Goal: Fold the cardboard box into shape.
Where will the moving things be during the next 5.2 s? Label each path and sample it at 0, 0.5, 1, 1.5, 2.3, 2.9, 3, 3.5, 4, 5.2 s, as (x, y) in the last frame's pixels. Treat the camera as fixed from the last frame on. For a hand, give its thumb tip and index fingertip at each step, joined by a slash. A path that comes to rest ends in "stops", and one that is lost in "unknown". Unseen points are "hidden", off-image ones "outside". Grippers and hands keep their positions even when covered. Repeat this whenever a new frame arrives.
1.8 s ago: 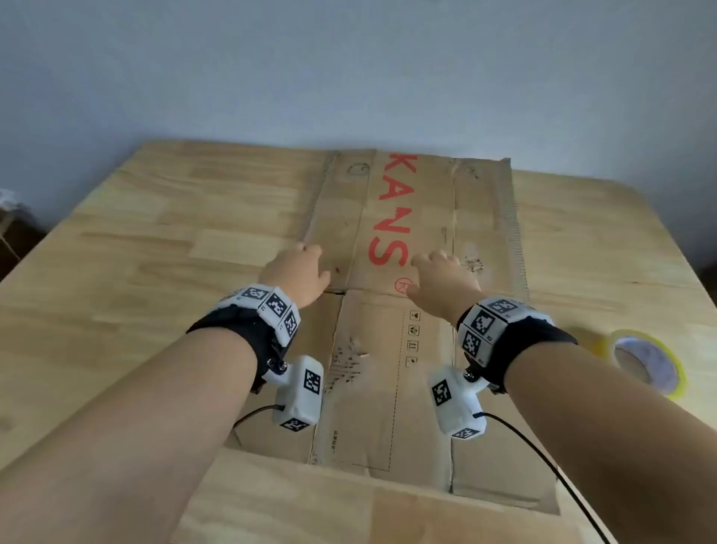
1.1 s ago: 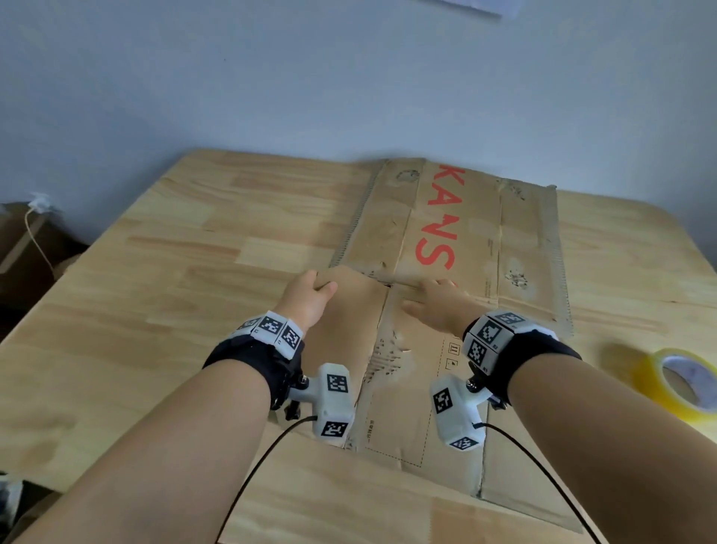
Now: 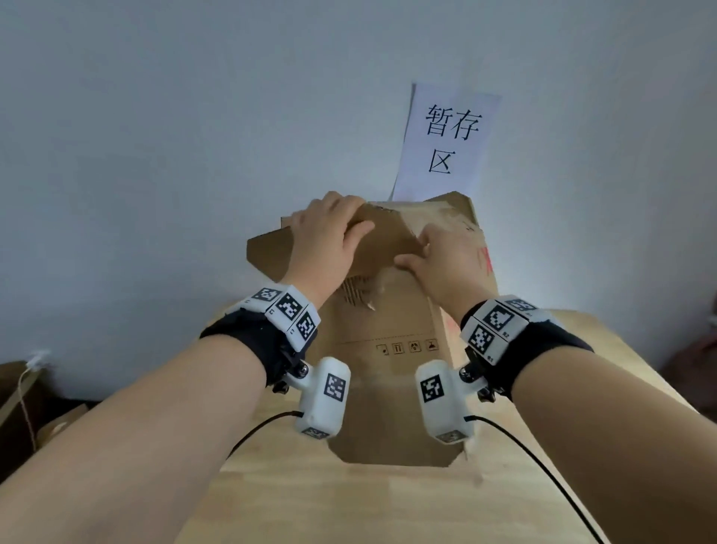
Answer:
brown cardboard box with red KANS lettering: (387, 325) (378, 316) (401, 330) (517, 351) (525, 371) (547, 389) (537, 412) (538, 468) (652, 528) (589, 482)
left hand: (368, 218)/(360, 209) (402, 270)/(376, 270) (345, 266)/(330, 303) (461, 262)/(419, 255) (483, 309)/(428, 293) (487, 417)/(490, 405) (494, 448)/(505, 426) (517, 499)/(533, 482) (578, 513)/(548, 425) (485, 420)/(459, 376)
right hand: (399, 253)/(422, 252) (388, 338)/(385, 254) (415, 310)/(424, 279) (466, 291)/(487, 262) (539, 304)/(557, 285) (587, 419)/(582, 405) (589, 446)/(574, 404) (631, 407)/(608, 403) outside (633, 392)/(630, 402)

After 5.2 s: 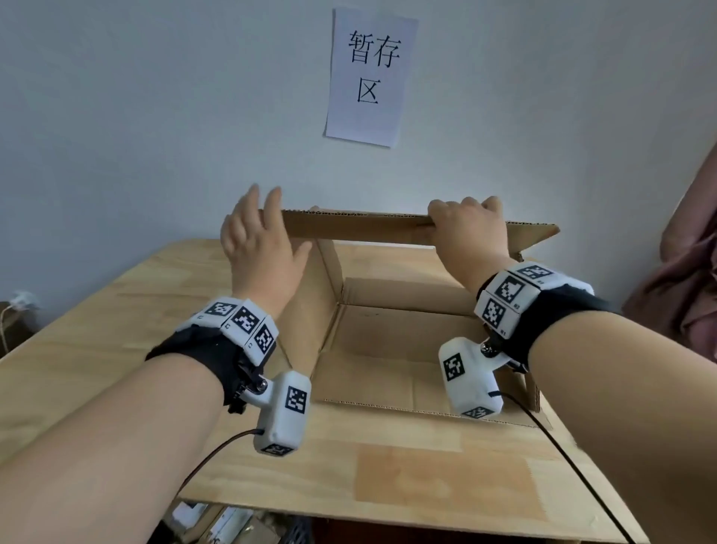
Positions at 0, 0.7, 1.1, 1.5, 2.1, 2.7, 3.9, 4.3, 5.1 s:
brown cardboard box with red KANS lettering: (409, 308) (417, 304) (436, 292) (448, 298) (449, 294) (441, 310) (436, 318) (440, 313) (395, 316)
left hand: (305, 240)/(274, 191) (318, 273)/(307, 264) (336, 250)/(309, 230) (354, 249)/(310, 238) (329, 184)/(294, 182) (323, 258)/(321, 256) (359, 242)/(352, 223) (349, 227)/(339, 225) (368, 216)/(371, 216)
right hand: (450, 224)/(442, 230) (424, 210)/(460, 229) (469, 187)/(467, 195) (485, 186)/(497, 198) (494, 171)/(496, 184) (467, 251)/(480, 247) (418, 228)/(413, 233) (557, 230)/(542, 235) (508, 292)/(499, 237)

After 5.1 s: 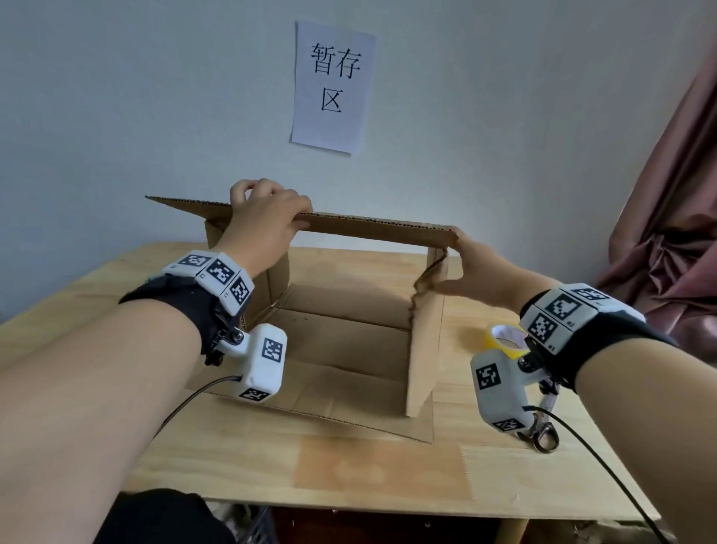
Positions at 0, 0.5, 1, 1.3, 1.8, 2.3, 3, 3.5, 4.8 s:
brown cardboard box with red KANS lettering: (330, 308) (341, 317) (349, 316) (338, 312) (338, 305) (340, 295) stops
left hand: (303, 214)/(308, 215) (326, 250)/(325, 245) (366, 246)/(331, 235) (351, 237)/(319, 229) (285, 265)/(222, 251) (328, 275)/(290, 265) (321, 282)/(280, 268) (375, 290)/(337, 285) (346, 285)/(292, 271)
right hand: (434, 285)/(429, 235) (436, 282)/(439, 272) (447, 287)/(449, 265) (417, 272)/(433, 258) (430, 233)/(452, 236) (422, 230)/(444, 235) (398, 236)/(427, 239) (398, 248)/(412, 254) (398, 260)/(410, 249)

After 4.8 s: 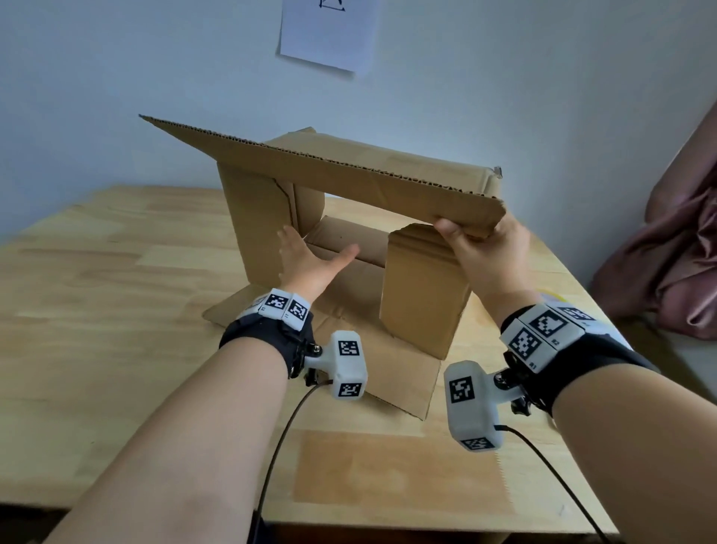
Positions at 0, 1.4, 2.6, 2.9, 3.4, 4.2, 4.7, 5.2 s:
brown cardboard box with red KANS lettering: (347, 252) (361, 244) (334, 244) (344, 247) (366, 241) (379, 235) (383, 188) (372, 245)
left hand: (357, 246)/(286, 225) (343, 280)/(321, 258) (308, 300)/(300, 296) (347, 301)/(327, 307) (285, 286)/(208, 256) (285, 274)/(250, 262) (257, 180)/(200, 134) (230, 146)/(194, 146)
right hand: (438, 215)/(450, 199) (431, 267)/(445, 220) (409, 269)/(432, 226) (442, 276)/(458, 236) (471, 266)/(491, 228) (474, 273)/(505, 276) (522, 182)/(552, 196) (527, 163)/(547, 195)

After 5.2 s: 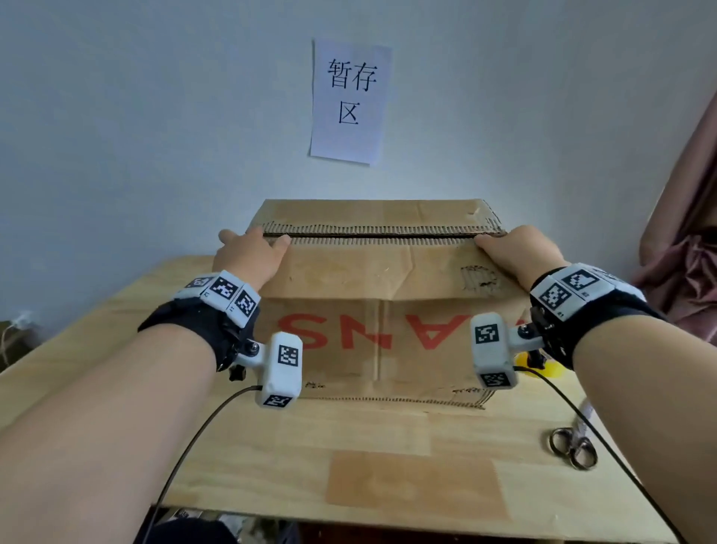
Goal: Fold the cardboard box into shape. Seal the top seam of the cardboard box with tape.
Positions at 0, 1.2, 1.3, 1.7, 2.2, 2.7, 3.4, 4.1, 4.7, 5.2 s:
brown cardboard box with red KANS lettering: (381, 297) (372, 295) (375, 296) (365, 291) (374, 289) stops
yellow roll of packing tape: (538, 365) (538, 365) (538, 365) (538, 365) (538, 365) (518, 359) (438, 378) (378, 338) (386, 359) (383, 342)
left hand: (284, 237)/(259, 236) (298, 220)/(283, 230) (305, 222)/(285, 230) (438, 235)/(426, 232) (496, 342)/(499, 341) (482, 348)/(483, 348) (433, 324)/(437, 342) (360, 298)/(360, 312) (395, 310)/(394, 329) (375, 298)/(375, 312)
right hand: (481, 237)/(498, 258) (458, 233)/(469, 258) (459, 234)/(470, 257) (510, 242)/(516, 245) (545, 354)/(547, 352) (526, 360)/(522, 361) (425, 334)/(431, 349) (402, 322)/(393, 324) (384, 331)/(385, 337) (406, 319)/(401, 323)

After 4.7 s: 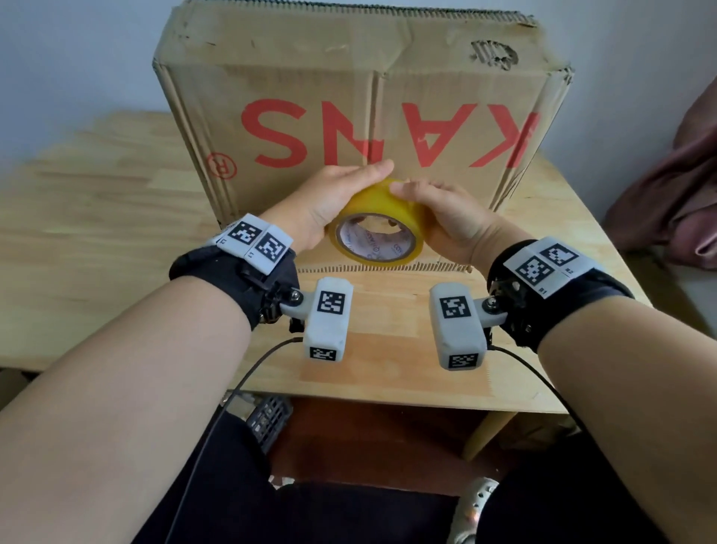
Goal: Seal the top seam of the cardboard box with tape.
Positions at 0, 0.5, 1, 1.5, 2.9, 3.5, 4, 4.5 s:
yellow roll of packing tape: (378, 225) (374, 202) (392, 220) (393, 235) (401, 242) (425, 256) stops
left hand: (393, 164)/(390, 190) (366, 145)/(365, 166) (378, 141)/(394, 159) (381, 155)/(379, 181) (387, 169)/(379, 199) (384, 221)/(384, 221) (373, 222)/(377, 223) (390, 217)/(401, 213)
right hand: (376, 191)/(376, 202) (408, 175)/(400, 181) (400, 149)/(402, 180) (403, 152)/(416, 194) (403, 167)/(418, 197) (399, 182)/(416, 210) (414, 163)/(417, 208) (416, 164)/(426, 206)

